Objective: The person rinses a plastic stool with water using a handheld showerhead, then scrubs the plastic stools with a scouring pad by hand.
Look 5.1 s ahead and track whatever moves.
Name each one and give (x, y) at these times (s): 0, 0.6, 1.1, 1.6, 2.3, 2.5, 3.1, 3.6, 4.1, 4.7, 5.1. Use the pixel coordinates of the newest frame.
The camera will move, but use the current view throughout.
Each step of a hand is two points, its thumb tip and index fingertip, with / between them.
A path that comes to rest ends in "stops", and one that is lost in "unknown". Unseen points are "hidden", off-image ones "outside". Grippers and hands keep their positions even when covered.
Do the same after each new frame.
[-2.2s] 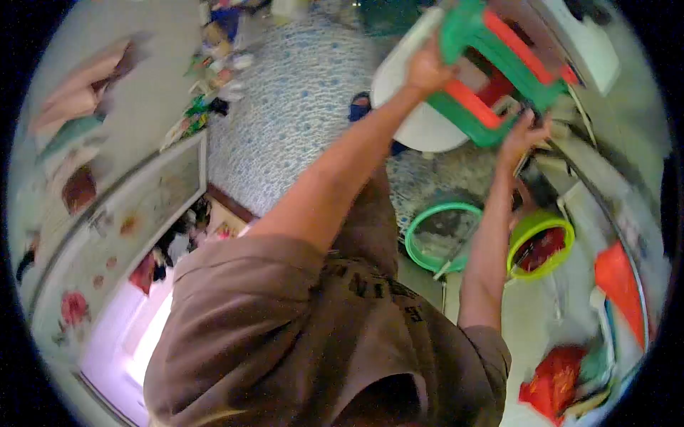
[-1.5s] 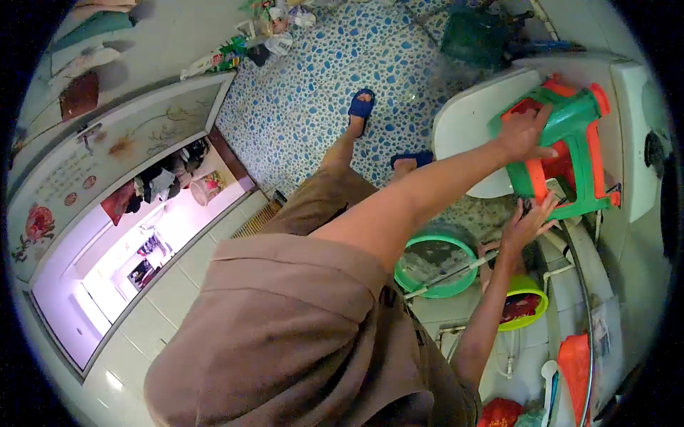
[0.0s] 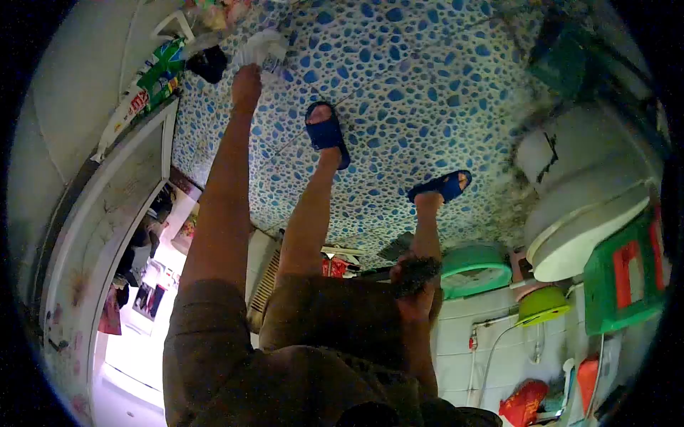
steel wool scouring pad: (415, 274) (423, 279) (478, 344) (556, 364) (577, 311) (565, 292) (563, 281) (563, 313) (559, 344) (596, 344) (595, 344)
white plastic bag with blue print: (264, 53) (278, 58) (524, 252) (568, 312) (579, 302) (578, 302) (566, 313) stops
left hand: (257, 70)/(262, 64) (283, 81)/(273, 68) (452, 274)/(476, 264) (559, 300)/(566, 298) (566, 298)/(571, 294) (564, 299)/(566, 297) (585, 340)/(586, 344) (620, 337)/(622, 336) (612, 340)/(617, 337) (624, 327)/(630, 332) (620, 332)/(625, 335)
right hand: (430, 278)/(416, 257) (434, 277)/(425, 264) (485, 345)/(488, 338) (552, 367)/(559, 362) (573, 312)/(580, 311) (563, 294)/(569, 288) (559, 282)/(564, 279) (549, 270)/(548, 268) (558, 349)/(556, 344) (596, 343)/(600, 343) (593, 343)/(597, 346)

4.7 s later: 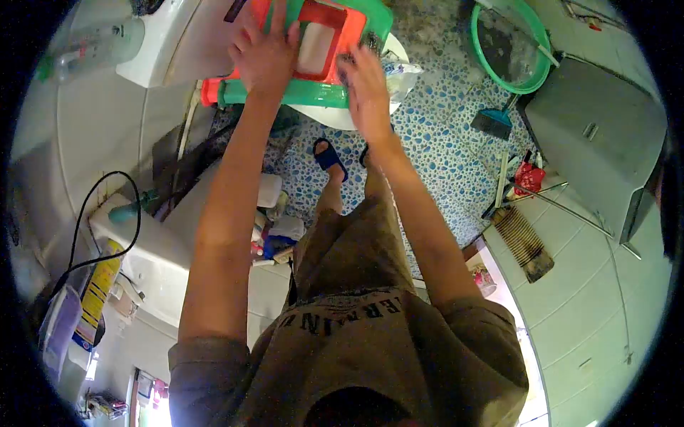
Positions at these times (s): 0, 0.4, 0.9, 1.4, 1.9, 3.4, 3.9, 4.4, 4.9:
stacked green and red plastic stools: (308, 51) (307, 47) (311, 50) (308, 42) (307, 45) (314, 41) (293, 29) (315, 31) (328, 27)
steel wool scouring pad: (353, 62) (362, 30) (347, 67) outside outside (434, 82) (380, 81) (382, 65) (207, 62)
left hand: (291, 26)/outside (300, 26)/outside (298, 25)/outside (294, 24)/(247, 5) (298, 26)/(256, 6) outside/(361, 14) outside (248, 74)/(272, 59) (261, 81)/(285, 70)
right hand: (349, 81)/(344, 61) (366, 39)/(359, 28) (348, 76)/(351, 67) outside outside (444, 84)/(446, 70) (380, 89)/(377, 69) (383, 83)/(390, 43) (223, 63)/(210, 60)

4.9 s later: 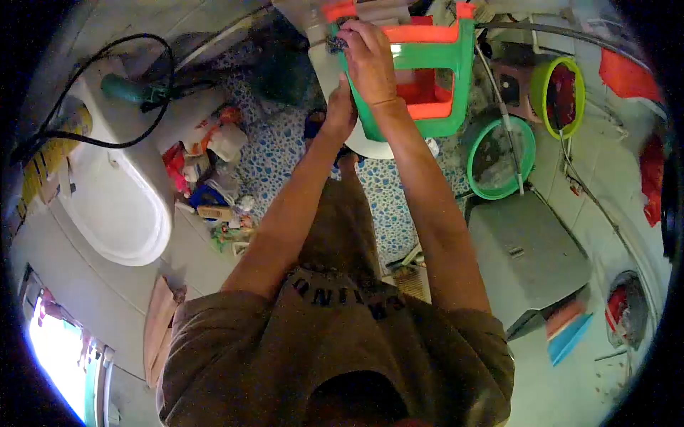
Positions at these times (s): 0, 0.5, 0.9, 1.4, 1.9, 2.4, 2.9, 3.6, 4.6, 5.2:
stacked green and red plastic stools: (411, 77) (408, 77) (409, 74) (413, 75) (408, 75) (412, 79) (415, 75) (417, 73) (424, 69) (430, 61)
steel wool scouring pad: (338, 38) (351, 89) (352, 54) (377, 69) (419, 35) (468, 44) (390, 49) (375, 56) (479, 54) (466, 3)
left hand: (343, 81)/(364, 86) (328, 81)/(353, 80) (333, 76)/(355, 77) (342, 58)/(357, 64) (359, 59)/(364, 75) (350, 53)/(329, 44) (385, 25)/(402, 12) (390, 26)/(407, 19) (443, 49)/(424, 25) (442, 37)/(422, 15)
right hand: (349, 54)/(343, 40) (353, 104)/(347, 89) (361, 68)/(352, 52) (381, 85)/(385, 59) (440, 75)/(453, 50) (457, 45)/(474, 44) (384, 75)/(387, 56) (382, 70)/(381, 57) (474, 63)/(480, 53) (467, 14)/(472, 9)

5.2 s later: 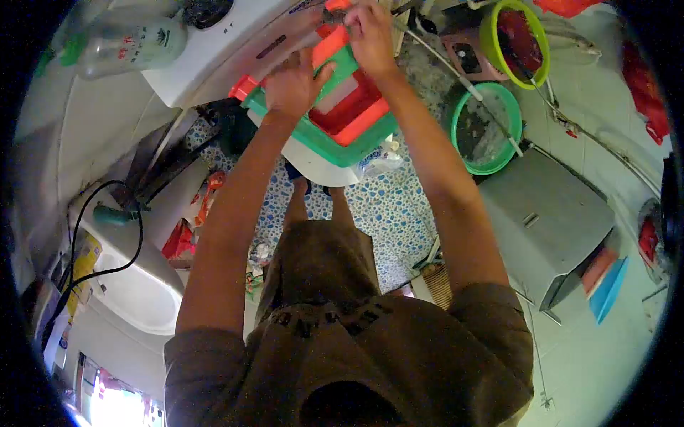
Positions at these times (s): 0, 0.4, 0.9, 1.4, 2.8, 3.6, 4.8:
steel wool scouring pad: (342, 16) (359, 23) (382, 57) hidden (385, 132) (394, 122) (307, 113)
left hand: (332, 65)/(305, 54) (336, 69)/(308, 54) (338, 69)/(306, 47) (327, 68)/(299, 48) (341, 133)/(331, 132) (344, 132)/(328, 130) (276, 71)/(286, 45)
right hand: (349, 26)/(350, 19) (365, 33)/(369, 25) (379, 60)/(391, 44) (360, 38)/(369, 28) (391, 125)/(396, 123) (382, 124)/(387, 123) (304, 126)/(316, 94)

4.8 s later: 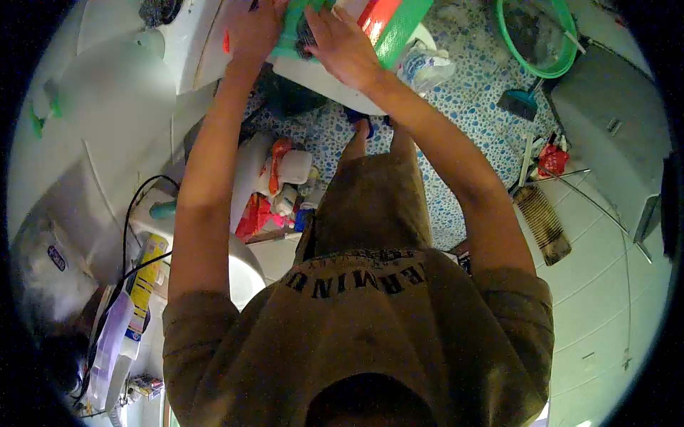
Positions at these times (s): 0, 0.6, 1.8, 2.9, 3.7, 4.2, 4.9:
stacked green and red plastic stools: (347, 21) (340, 3) (340, 1) outside (319, 16) (316, 13) (326, 13)
steel wool scouring pad: (307, 36) (315, 41) (400, 50) (456, 62) (342, 88) (267, 44) (254, 39)
left hand: (267, 18)/outside outside (324, 6)/outside outside (228, 41)/(228, 35) (236, 38)/(234, 33) (241, 34)/(240, 28)
right hand: (312, 51)/(305, 14) (312, 51)/(320, 23) (400, 54)/(425, 40) (457, 70)/(465, 47) (349, 86)/(336, 54) (268, 46)/(255, 28) (262, 41)/(248, 27)

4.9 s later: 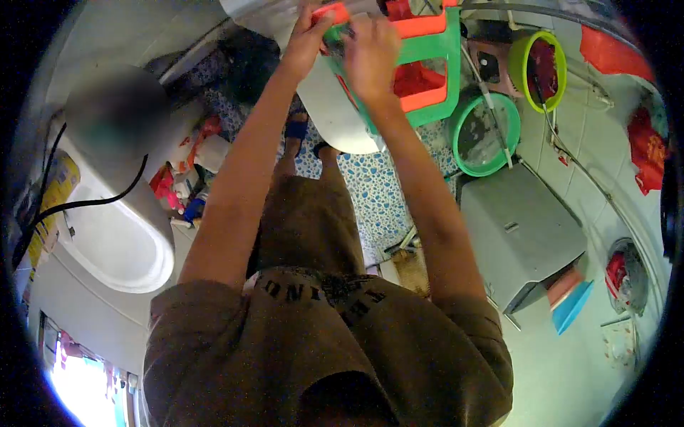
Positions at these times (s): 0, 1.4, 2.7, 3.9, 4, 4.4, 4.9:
steel wool scouring pad: (344, 34) (459, 29) (431, 2) (458, 89) (429, 116) (412, 132) hidden
white plastic bag with blue print: (407, 136) (407, 136) (407, 136) (407, 136) (407, 136) (407, 136) (393, 120)
left hand: (330, 16)/(327, 8) (381, 31)/(391, 21) (416, 44)/(392, 17) (410, 46)/(387, 20) (407, 40)/(384, 15) (402, 34)/(378, 8) (406, 36)/(382, 3)
right hand: (346, 40)/(354, 23) (424, 33)/(426, 28) outside (461, 82)/(471, 84) (433, 106)/(441, 111) (422, 128)/(424, 131) (383, 125)/(400, 118)

